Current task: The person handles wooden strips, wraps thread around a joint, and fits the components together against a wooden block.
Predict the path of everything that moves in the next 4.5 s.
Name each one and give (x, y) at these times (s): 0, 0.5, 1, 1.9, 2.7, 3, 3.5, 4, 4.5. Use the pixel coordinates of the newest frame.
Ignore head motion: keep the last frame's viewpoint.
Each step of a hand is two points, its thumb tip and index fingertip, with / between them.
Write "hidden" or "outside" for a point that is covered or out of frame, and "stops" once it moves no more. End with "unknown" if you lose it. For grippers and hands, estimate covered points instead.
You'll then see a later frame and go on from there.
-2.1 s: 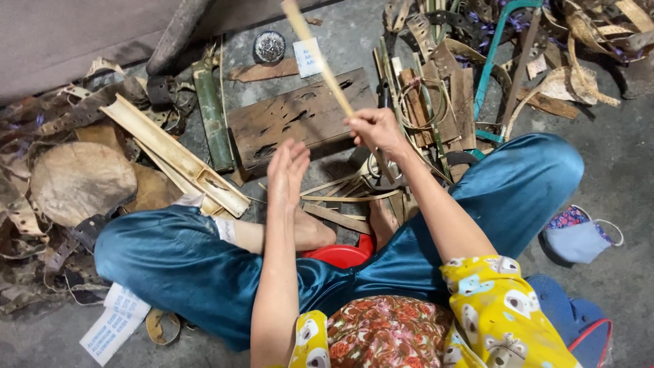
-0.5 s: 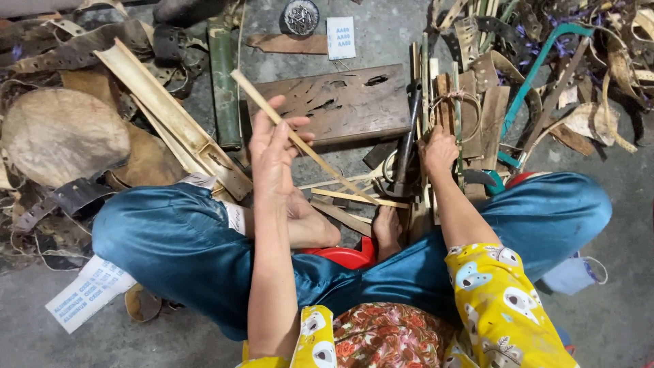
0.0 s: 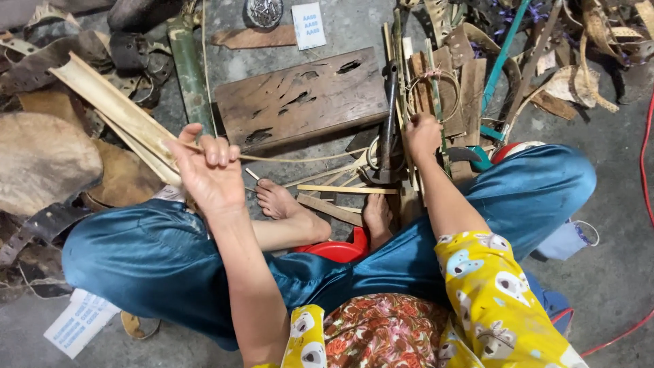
long thin bamboo strip: (268, 159) (258, 164) (270, 154) (353, 168) (414, 153) (396, 138) (404, 126) (311, 162) (302, 167)
bamboo hoop with pink binding: (433, 94) (433, 94) (427, 96) (325, 148) (251, 92) (252, 91) (248, 94) (258, 100) (258, 100)
left hand: (168, 143)/(196, 125) (180, 141)/(207, 128) (248, 130)/(263, 125) (305, 161)/(321, 144) (267, 147)/(290, 139) (269, 161)/(278, 141) (268, 171)/(285, 144) (277, 172)/(296, 153) (272, 159)/(287, 171)
right hand: (410, 124)/(414, 123) (443, 102)/(468, 90) (449, 71)/(464, 50) (334, 157)/(341, 152) (328, 145)/(319, 148) (300, 170)/(297, 158) (302, 188)/(295, 165) (311, 155)/(321, 167) (303, 164)/(308, 168)

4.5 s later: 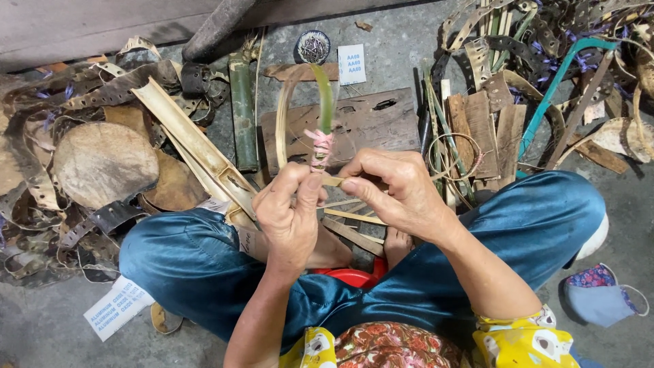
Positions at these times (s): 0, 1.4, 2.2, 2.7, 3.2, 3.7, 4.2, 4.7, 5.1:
long thin bamboo strip: (337, 182) (395, 159) (400, 168) (401, 163) (400, 159) (398, 161) (407, 160) (410, 162) (399, 159)
bamboo hoop with pink binding: (305, 121) (252, 126) (282, 127) (277, 128) (273, 131) (280, 132) (281, 124) (287, 118) (285, 119)
left hand: (312, 172)/(323, 184) (221, 151)/(243, 161) (270, 159)/(287, 164) (260, 157)/(276, 166) (253, 157)/(269, 164) (264, 158)/(280, 161) (270, 158)/(288, 161) (284, 167)/(303, 167) (285, 162)/(302, 167)
right hand: (339, 179)/(343, 183) (383, 189)/(373, 175) (411, 164)/(396, 161) (404, 165)/(388, 159) (409, 164)/(398, 159) (420, 156)/(406, 152) (426, 156)/(412, 154) (433, 156)/(420, 154) (403, 162)/(390, 173)

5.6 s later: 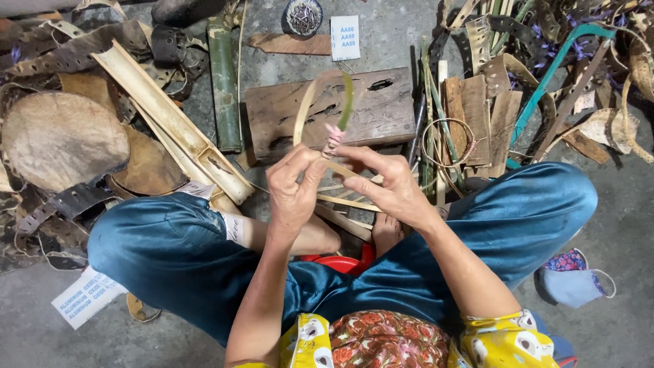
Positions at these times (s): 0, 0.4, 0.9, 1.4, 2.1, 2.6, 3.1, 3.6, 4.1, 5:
long thin bamboo strip: (347, 174) (345, 171) (344, 173) (353, 184) (350, 187) (343, 184) (344, 192) (358, 176) (386, 162) (380, 241)
bamboo hoop with pink binding: (323, 114) (333, 123) (331, 120) (328, 121) (331, 119) (325, 116) (314, 115) (267, 94) (258, 72) (253, 101)
left hand: (325, 156)/(328, 169) (314, 162)/(333, 162) (328, 161)/(335, 161) (332, 165)/(333, 168) (322, 162)/(327, 168) (301, 154)/(314, 168) (274, 147)/(291, 161) (239, 138)/(261, 151) (226, 122)/(251, 137) (209, 147)/(230, 165)
right hand: (344, 180)/(335, 149) (349, 174)/(337, 153) (348, 175)/(337, 152) (407, 131)/(399, 115) (376, 169)/(364, 156) (344, 187)/(338, 189) (344, 193)/(348, 204) (358, 172)/(369, 189) (407, 152)/(397, 151) (348, 179)/(321, 165)

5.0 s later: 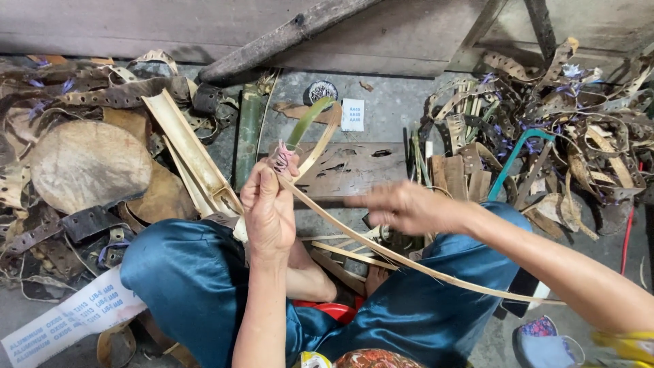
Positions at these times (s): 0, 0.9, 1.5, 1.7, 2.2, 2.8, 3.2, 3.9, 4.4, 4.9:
long thin bamboo strip: (401, 260) (397, 176) (423, 179) (406, 178) (422, 181) (402, 180) (400, 184) (391, 186) (383, 216) (383, 208)
bamboo hoop with pink binding: (310, 138) (291, 140) (311, 153) (307, 153) (307, 157) (303, 159) (306, 157) (309, 152) (324, 151) (311, 152)
left hand: (268, 168)/(278, 186) (270, 168)/(282, 178) (290, 166)/(301, 173) (289, 170)/(300, 178) (289, 169)/(302, 178) (287, 172)/(298, 177) (297, 175)/(311, 187) (303, 174)/(314, 186) (302, 177)/(312, 190) (293, 175)/(303, 187)
right hand: (369, 212)/(347, 198) (420, 171)/(401, 167) (421, 173)/(411, 173) (416, 174)/(405, 172) (410, 176)/(401, 178) (405, 176)/(397, 176) (359, 192)/(354, 185) (357, 187)/(347, 169) (367, 151)/(350, 142) (360, 193)/(343, 191)

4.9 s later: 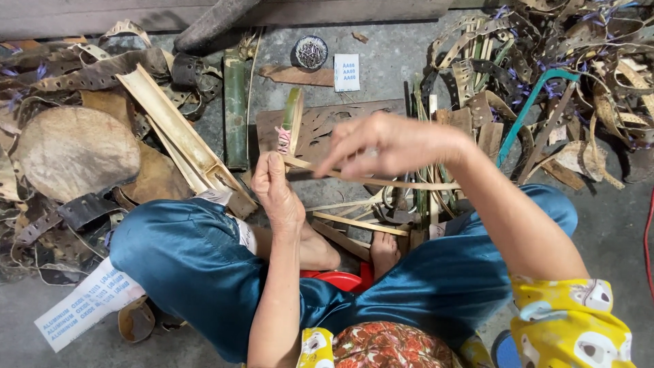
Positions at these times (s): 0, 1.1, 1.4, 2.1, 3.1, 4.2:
long thin bamboo strip: (373, 182) (375, 183) (377, 175) (383, 146) (395, 147) (393, 153)
bamboo hoop with pink binding: (290, 128) (307, 126) (293, 126) (274, 136) (298, 142) (302, 147)
left hand: (273, 154)/(285, 167) (290, 153)/(304, 163) (280, 155)/(294, 162) (259, 156)/(270, 160) (283, 154)/(293, 159) (287, 156)/(297, 161)
right hand: (339, 171)/(323, 169) (345, 120)/(330, 169) (422, 20)/(386, 23) (399, 147)/(382, 139) (404, 134)/(390, 129) (400, 147)/(390, 139)

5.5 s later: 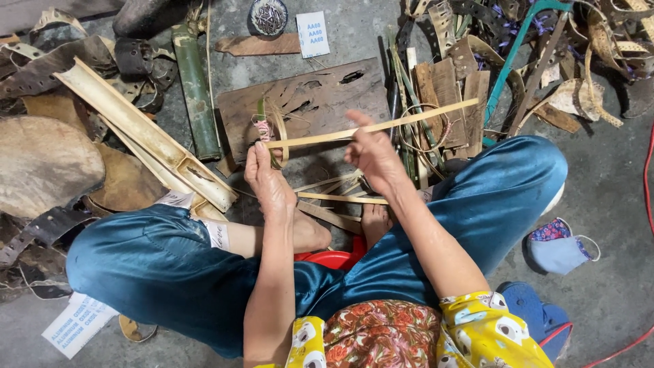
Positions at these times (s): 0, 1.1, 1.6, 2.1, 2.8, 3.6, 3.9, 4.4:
long thin bamboo strip: (373, 128) (368, 129) (376, 126) (375, 126) (372, 127) (373, 126) (381, 123) (316, 50)
bamboo hoop with pink binding: (272, 132) (258, 113) (277, 118) (276, 121) (272, 124) (276, 122) (278, 125) (289, 122)
left hand: (256, 144)/(267, 148) (267, 131)/(270, 127) (271, 136)/(280, 139) (271, 136)/(281, 139) (268, 138)/(278, 140) (272, 138)/(281, 144) (266, 138)/(275, 142) (258, 145)/(263, 143)
right hand: (355, 128)/(349, 117) (369, 124)/(360, 124) (377, 120)/(367, 121) (377, 121)/(367, 121) (376, 121)/(366, 121) (388, 113)/(372, 110) (379, 115)/(368, 108) (367, 125)/(359, 118)

